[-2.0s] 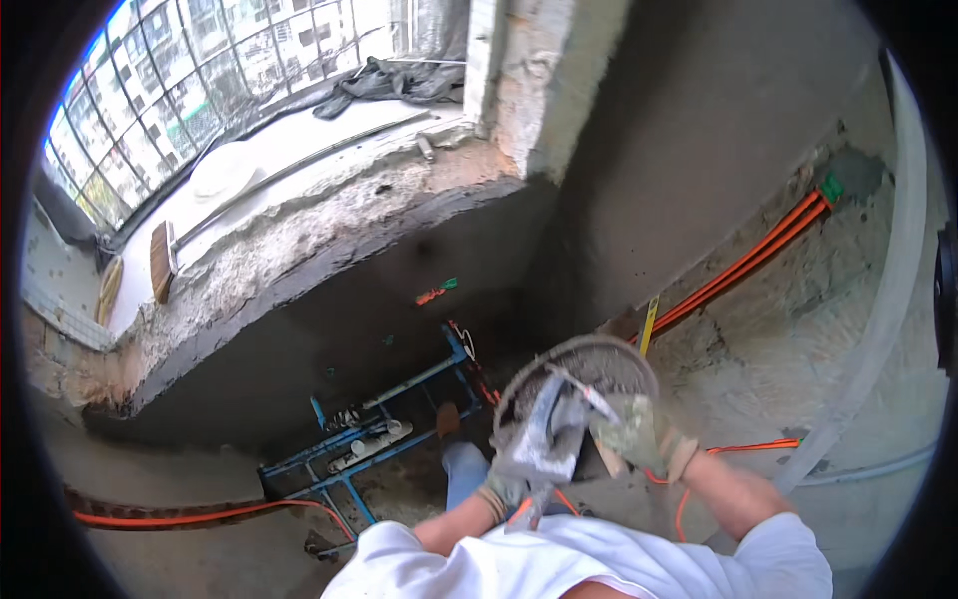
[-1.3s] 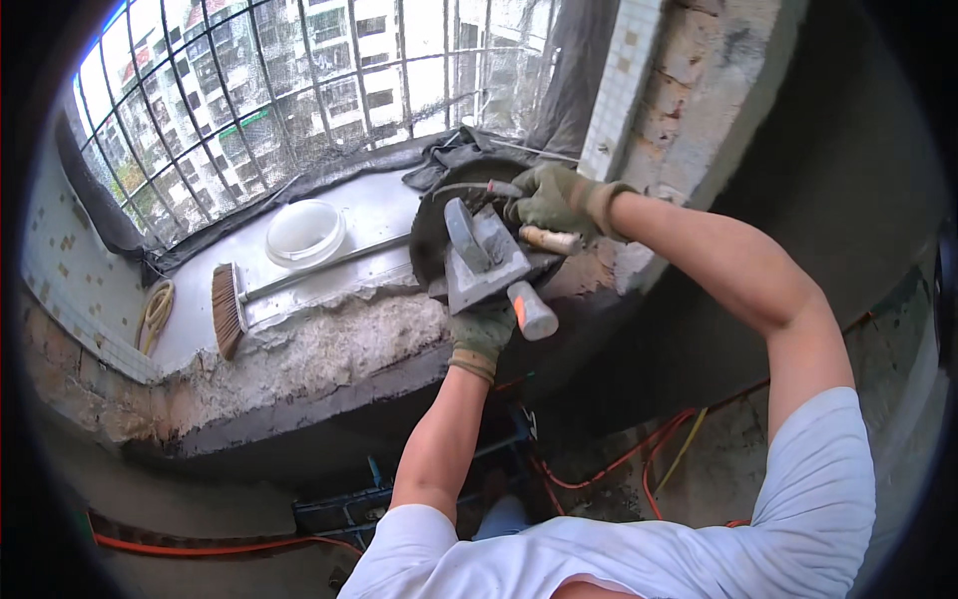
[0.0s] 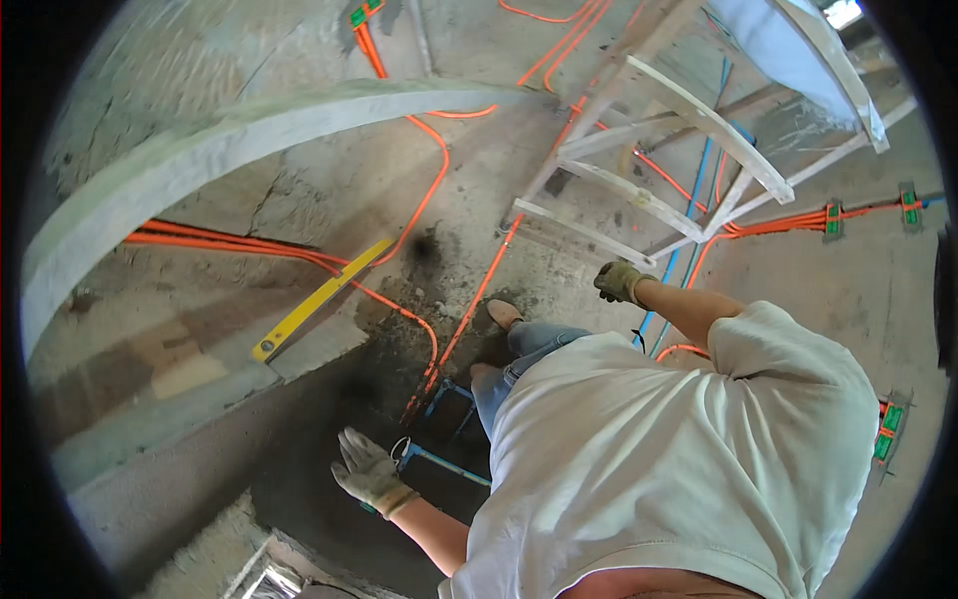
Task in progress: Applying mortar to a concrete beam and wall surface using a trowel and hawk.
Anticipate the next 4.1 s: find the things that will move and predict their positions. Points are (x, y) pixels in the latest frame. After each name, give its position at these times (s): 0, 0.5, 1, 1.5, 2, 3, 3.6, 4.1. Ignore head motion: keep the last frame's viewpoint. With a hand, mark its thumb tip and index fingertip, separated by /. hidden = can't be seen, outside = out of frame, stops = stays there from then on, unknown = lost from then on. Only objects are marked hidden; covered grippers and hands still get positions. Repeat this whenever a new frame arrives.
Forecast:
wooden stepladder: (704, 142) (704, 142) (704, 145) (718, 155) (705, 163) (718, 223) (651, 377) (626, 404)
left hand: (334, 469)/(341, 441) (431, 455)/(438, 453) (487, 436)/(497, 426) (494, 398)/(508, 395) (503, 435)/(514, 426) (623, 462)/(628, 454) (583, 548)/(585, 538) (575, 550)/(580, 543)
right hand: (596, 283)/(599, 289) (693, 230)/(695, 224) (720, 167)/(719, 149) (713, 208)/(711, 194) (718, 187)/(713, 166) (732, 203)/(724, 201) (642, 359)/(635, 342) (598, 370)/(597, 355)

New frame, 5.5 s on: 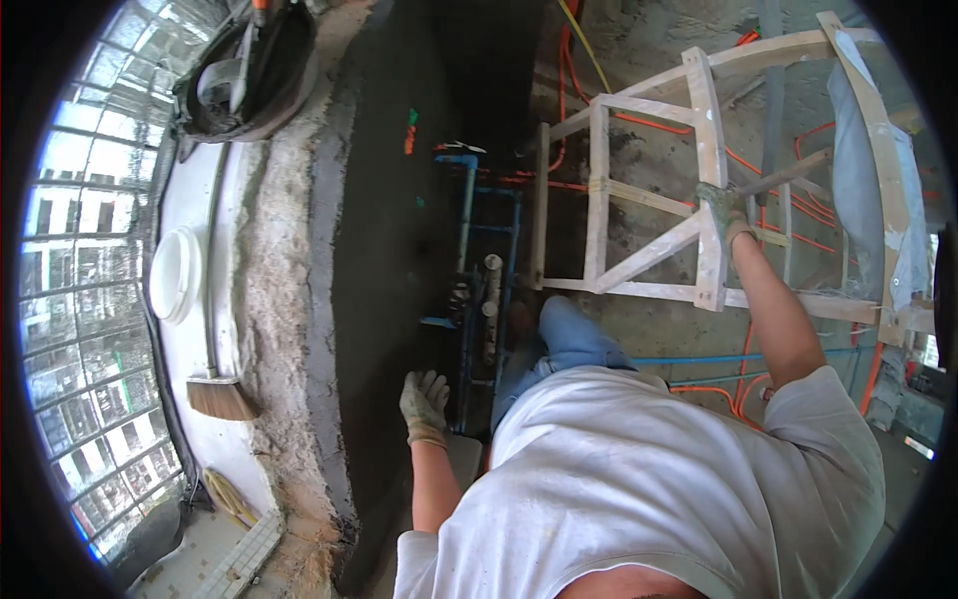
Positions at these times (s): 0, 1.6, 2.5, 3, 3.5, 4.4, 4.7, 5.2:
wooden stepladder: (711, 195) (754, 263) stops
left hand: (408, 375)/(421, 370) (281, 194)/(280, 194) (748, 64)/(744, 46) unknown
right hand: (699, 189)/(703, 196) (714, 188)/(726, 187) (854, 175)/(864, 180) (849, 220)/(842, 200) (840, 198)/(850, 206) (830, 190)/(839, 201) (830, 186)/(840, 205) (827, 209)/(840, 220)

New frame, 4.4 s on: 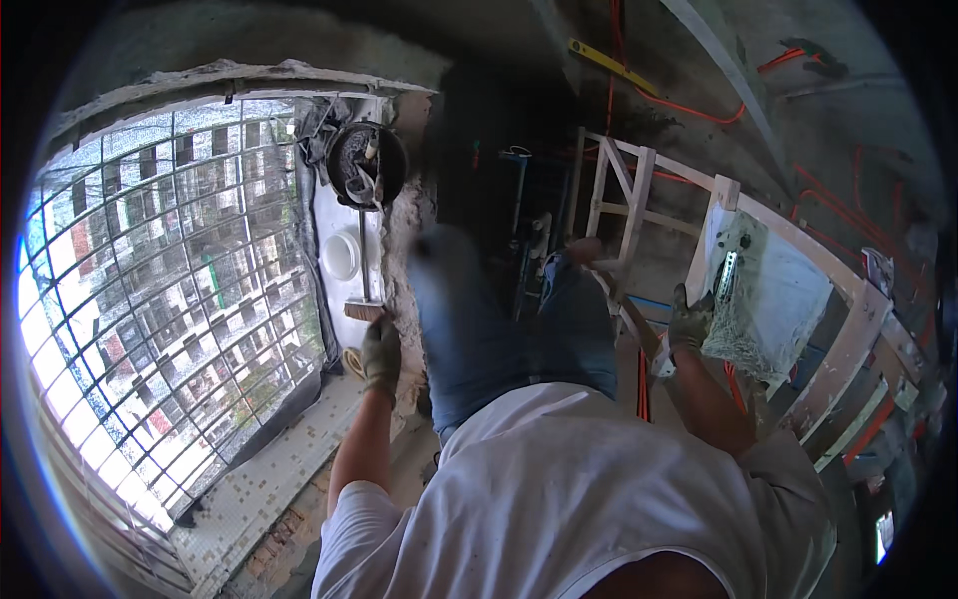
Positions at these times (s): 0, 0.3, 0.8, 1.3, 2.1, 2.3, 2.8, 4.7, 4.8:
rectangular steel finishing trowel: (359, 186) (359, 186) (359, 186) (359, 186) (359, 186) (359, 186) (356, 192) (322, 198) (317, 201)
pointed trowel with wooden handle: (370, 151) (370, 151) (370, 151) (370, 151) (370, 151) (370, 151) (370, 151) (375, 151) (357, 176)
left hand: (391, 318)/(395, 321) (375, 284)/(375, 279) (363, 231)/(361, 225) (364, 254)/(364, 253) (381, 224)/(388, 229) (398, 219)/(405, 216) (365, 193)/(374, 197) (332, 221)/(324, 200) (330, 221)/(321, 201)
right hand: (681, 290)/(709, 292) (682, 288)/(708, 294) (678, 297)/(700, 303) (678, 297)/(701, 305) (717, 310)/(739, 332) (720, 316)/(743, 333) (498, 230)/(499, 229) (396, 177)/(399, 172) (375, 182)/(383, 180)

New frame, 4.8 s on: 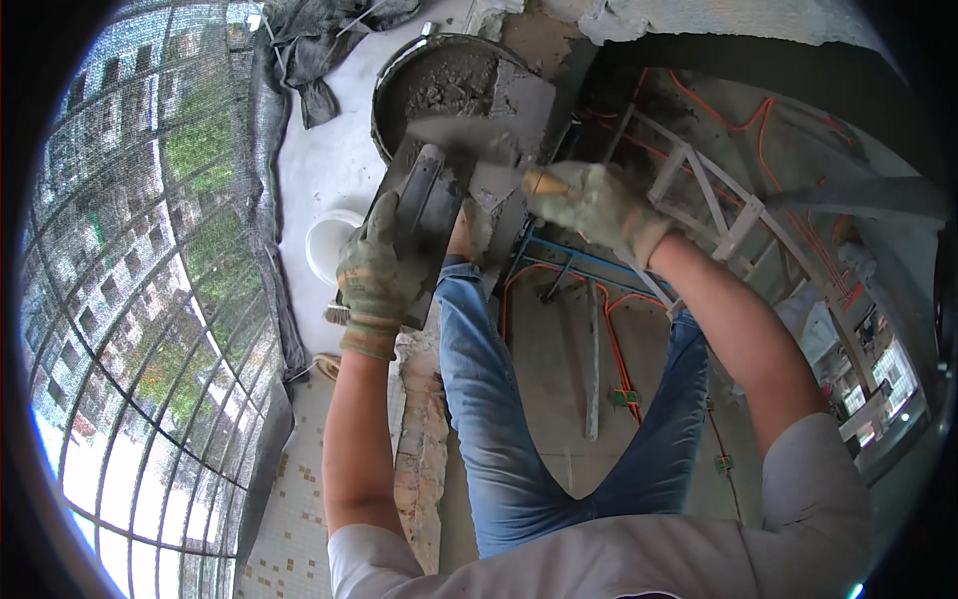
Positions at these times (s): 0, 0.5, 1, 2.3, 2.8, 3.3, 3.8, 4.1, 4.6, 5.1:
rectangular steel finishing trowel: (421, 202) (428, 203) (384, 195) (354, 185) stops
plastering hawk with orange handle: (512, 127) (512, 127) (512, 127) (476, 174) (465, 186) (493, 181) (441, 183) (430, 184) stops
pointed trowel with wooden handle: (486, 150) (531, 98) (547, 132) (564, 219) (499, 170) (485, 109) (494, 225) (508, 170) (514, 183) (534, 96)
left hand: (423, 236)/(400, 192) (444, 238)/(410, 207) (397, 216)/(388, 220) (507, 262)/(512, 267) (489, 273)/(486, 279) (518, 278)/(516, 288) (490, 262)/(494, 271) (485, 256)/(489, 261) stops
right hand: (553, 184)/(546, 174) (577, 168)/(581, 161) (588, 212)/(591, 206) (641, 263)/(629, 222) (551, 206)/(554, 191) (526, 167)/(533, 152) (542, 262)/(539, 225) (549, 227)/(545, 188) (560, 240)/(561, 197) (572, 164)/(590, 150)

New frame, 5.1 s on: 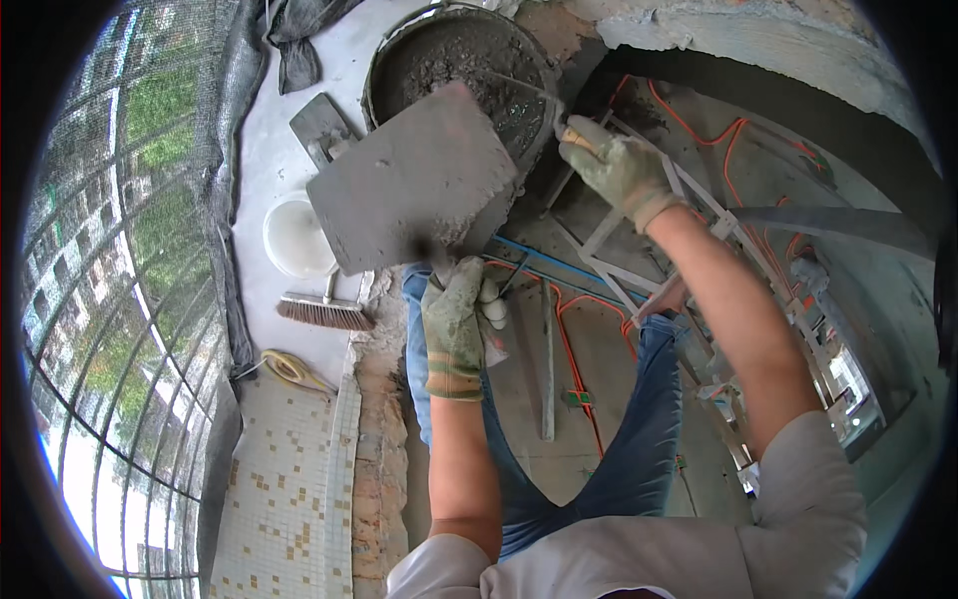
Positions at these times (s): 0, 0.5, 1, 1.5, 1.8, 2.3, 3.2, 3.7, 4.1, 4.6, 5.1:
black mortar bucket: (461, 78) (461, 78) (461, 78) (461, 78) (461, 78) (461, 78) (461, 78) (461, 78) (461, 78) (458, 100) (468, 83)
plastering hawk with orange handle: (412, 180) (294, 216) (264, 259) (273, 270) (277, 264) (268, 261) (281, 245) (277, 238) (287, 249) (281, 288) (278, 270)
pointed trowel with wooden handle: (531, 93) (481, 94) (499, 167) (413, 139) (536, 114) (505, 151) (472, 124) (469, 137) (481, 142) (449, 155) (449, 155)
left hand: (469, 264)/(473, 268) (384, 248)/(395, 254) (349, 249)/(368, 263) (351, 258)/(367, 283) (349, 254)/(366, 276) (343, 254)/(356, 269) (368, 244)/(385, 264) (369, 244)/(379, 222) (367, 250)/(370, 230) (346, 274)/(350, 257) (349, 260)/(351, 248)
right hand: (567, 168)/(583, 156) (523, 145)/(529, 136) (535, 210)/(537, 200) (498, 122)/(471, 141) (614, 141)/(607, 131) (551, 169)/(557, 168) (508, 142)/(517, 165) (508, 159)/(531, 170) (519, 163)/(535, 154) (369, 63)/(396, 43) (413, 11)/outside

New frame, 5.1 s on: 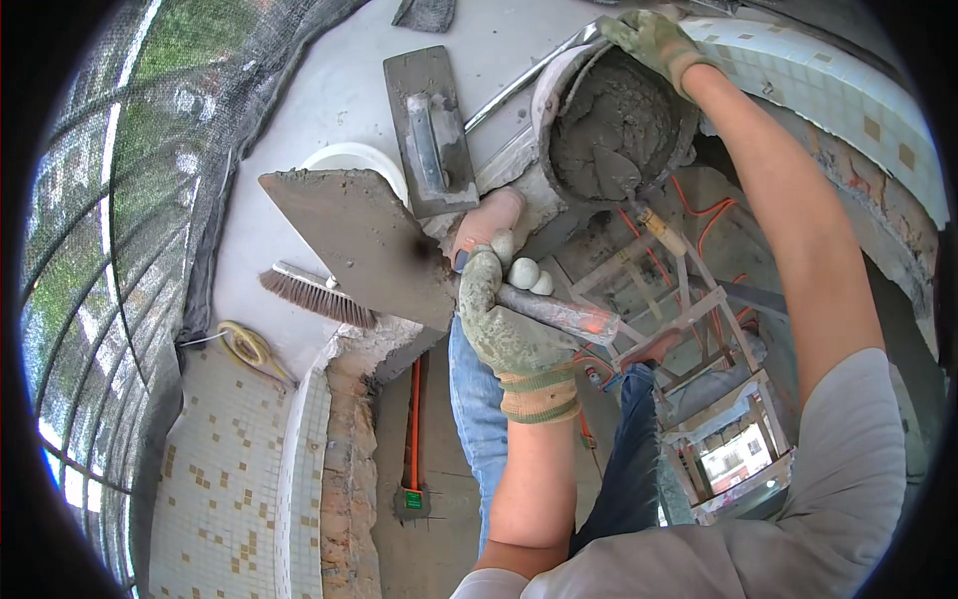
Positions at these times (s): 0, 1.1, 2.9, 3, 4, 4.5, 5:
plastering hawk with orange handle: (362, 244) (395, 227) (449, 189) (443, 195) (603, 180) (704, 360) (720, 413)
pointed trowel with wooden handle: (632, 192) (709, 195) (642, 183) (625, 183) (773, 287) (827, 479) (808, 501)
left hand: (481, 264)/(486, 251) (504, 261)/(518, 254) (525, 255)/(527, 274) (529, 254)/(531, 274) (596, 272)/(581, 271) (664, 434)/(657, 422) (668, 469)/(663, 463)
right hand: (595, 27)/(613, 31) (677, 216)/(681, 215) (640, 207)/(642, 206) (633, 210)/(633, 207) (683, 306)/(692, 281) (745, 472)/(755, 462) (735, 491)/(742, 488)

